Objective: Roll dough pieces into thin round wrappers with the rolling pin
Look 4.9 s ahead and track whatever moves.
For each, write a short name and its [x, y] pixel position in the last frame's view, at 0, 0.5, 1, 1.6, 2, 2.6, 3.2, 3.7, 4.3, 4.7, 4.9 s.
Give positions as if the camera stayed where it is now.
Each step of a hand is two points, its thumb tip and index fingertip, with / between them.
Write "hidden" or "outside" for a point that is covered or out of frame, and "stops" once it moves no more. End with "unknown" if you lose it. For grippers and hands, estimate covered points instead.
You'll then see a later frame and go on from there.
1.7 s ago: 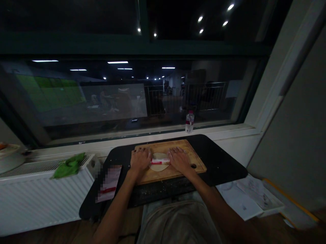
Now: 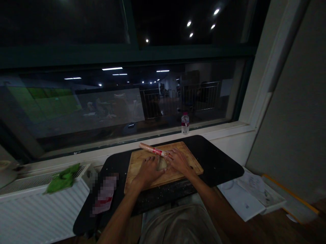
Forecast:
wooden rolling pin with red and white label: [157, 152] [157, 151] [157, 152] [156, 152] [157, 152] [156, 153] [156, 153] [155, 160] [154, 164] [156, 165] [157, 167]
left hand: [165, 168]/[160, 157] [160, 170]/[155, 160] [163, 171]/[160, 158] [162, 173]/[164, 158] [158, 174]/[162, 163] [159, 172]/[162, 163] [158, 174]/[162, 163] [144, 155]/[146, 155] [145, 160]/[147, 155] [147, 162]/[149, 158] [145, 165]/[148, 161]

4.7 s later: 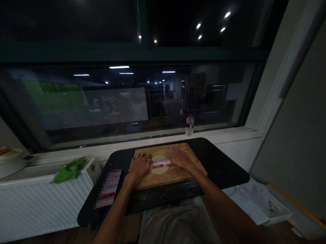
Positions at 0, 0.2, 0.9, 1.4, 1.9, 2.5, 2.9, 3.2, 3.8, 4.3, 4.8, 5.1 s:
wooden rolling pin with red and white label: [159, 164] [160, 166] [161, 171] [160, 167] [159, 166] [159, 167] [159, 167] [159, 166] [160, 168] [160, 171] [158, 171] [158, 163]
left hand: [150, 160]/[152, 157] [149, 163]/[152, 159] [151, 172]/[151, 163] [155, 172]/[153, 161] [157, 171]/[155, 162] [158, 170]/[154, 161] [159, 171]/[153, 159] [160, 171]/[154, 159] [155, 165]/[155, 158] [152, 169]/[153, 162] [154, 169]/[153, 162] [154, 157]/[154, 154]
right hand: [167, 155]/[166, 150] [170, 157]/[169, 151] [175, 165]/[174, 160] [165, 168]/[166, 155] [162, 173]/[165, 156] [160, 173]/[165, 157] [161, 172]/[164, 157] [161, 170]/[164, 157] [167, 159]/[166, 158] [169, 168]/[168, 161] [169, 168]/[167, 159] [165, 165]/[164, 160]

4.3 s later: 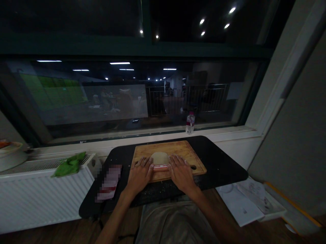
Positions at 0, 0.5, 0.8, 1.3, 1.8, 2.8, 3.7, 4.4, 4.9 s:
wooden rolling pin with red and white label: [159, 167] [158, 167] [158, 160] [158, 154] [158, 156] stops
left hand: [152, 165]/[153, 159] [154, 166]/[153, 159] [154, 154]/[154, 152] [158, 169]/[160, 165] [158, 169]/[159, 164] [159, 167]/[159, 167] [156, 170]/[160, 172] [159, 168]/[160, 170] [156, 173]/[162, 173]
right hand: [169, 165]/[168, 158] [169, 165]/[167, 156] [164, 162]/[164, 157] [164, 162]/[165, 151] [162, 169]/[163, 152] [161, 169]/[162, 153] [161, 168]/[162, 153] [164, 165]/[162, 153] [165, 164]/[162, 153]

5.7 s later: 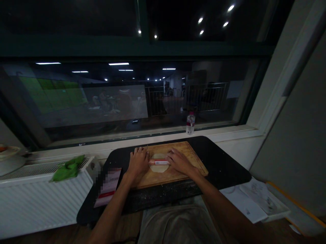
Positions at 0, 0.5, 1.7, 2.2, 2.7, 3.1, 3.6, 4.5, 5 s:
left hand: [147, 154]/[148, 151] [147, 158]/[150, 154] [147, 160]/[148, 154] [147, 153]/[147, 150] [146, 154]/[147, 152] [148, 157]/[149, 155] [147, 155]/[150, 154] [149, 154]/[151, 153] [150, 156]/[152, 155]
right hand: [167, 156]/[165, 158] [170, 158]/[169, 154] [167, 156]/[166, 150] [163, 144]/[162, 140] [167, 147]/[167, 142] [170, 154]/[170, 149] [169, 164]/[172, 157] [167, 148]/[168, 145] [168, 147]/[168, 146]

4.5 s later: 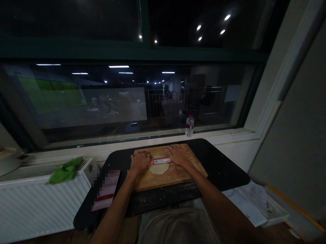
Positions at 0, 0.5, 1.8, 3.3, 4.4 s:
left hand: [149, 156]/[150, 156] [149, 158]/[152, 157] [151, 159]/[152, 155] [151, 152]/[151, 149] [152, 155]/[153, 154]
right hand: [167, 150]/[167, 147] [167, 149]/[167, 148] [169, 154]/[169, 152] [164, 165]/[165, 156] [167, 147]/[168, 145]

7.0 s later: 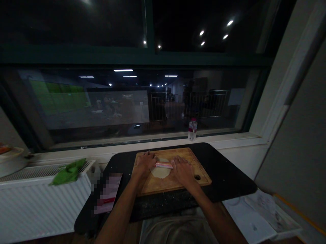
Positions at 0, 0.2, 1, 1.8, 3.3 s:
right hand: [173, 161]/[173, 158] [173, 168]/[174, 161] [169, 179]/[171, 168] [175, 159]/[175, 156] [176, 164]/[175, 160]

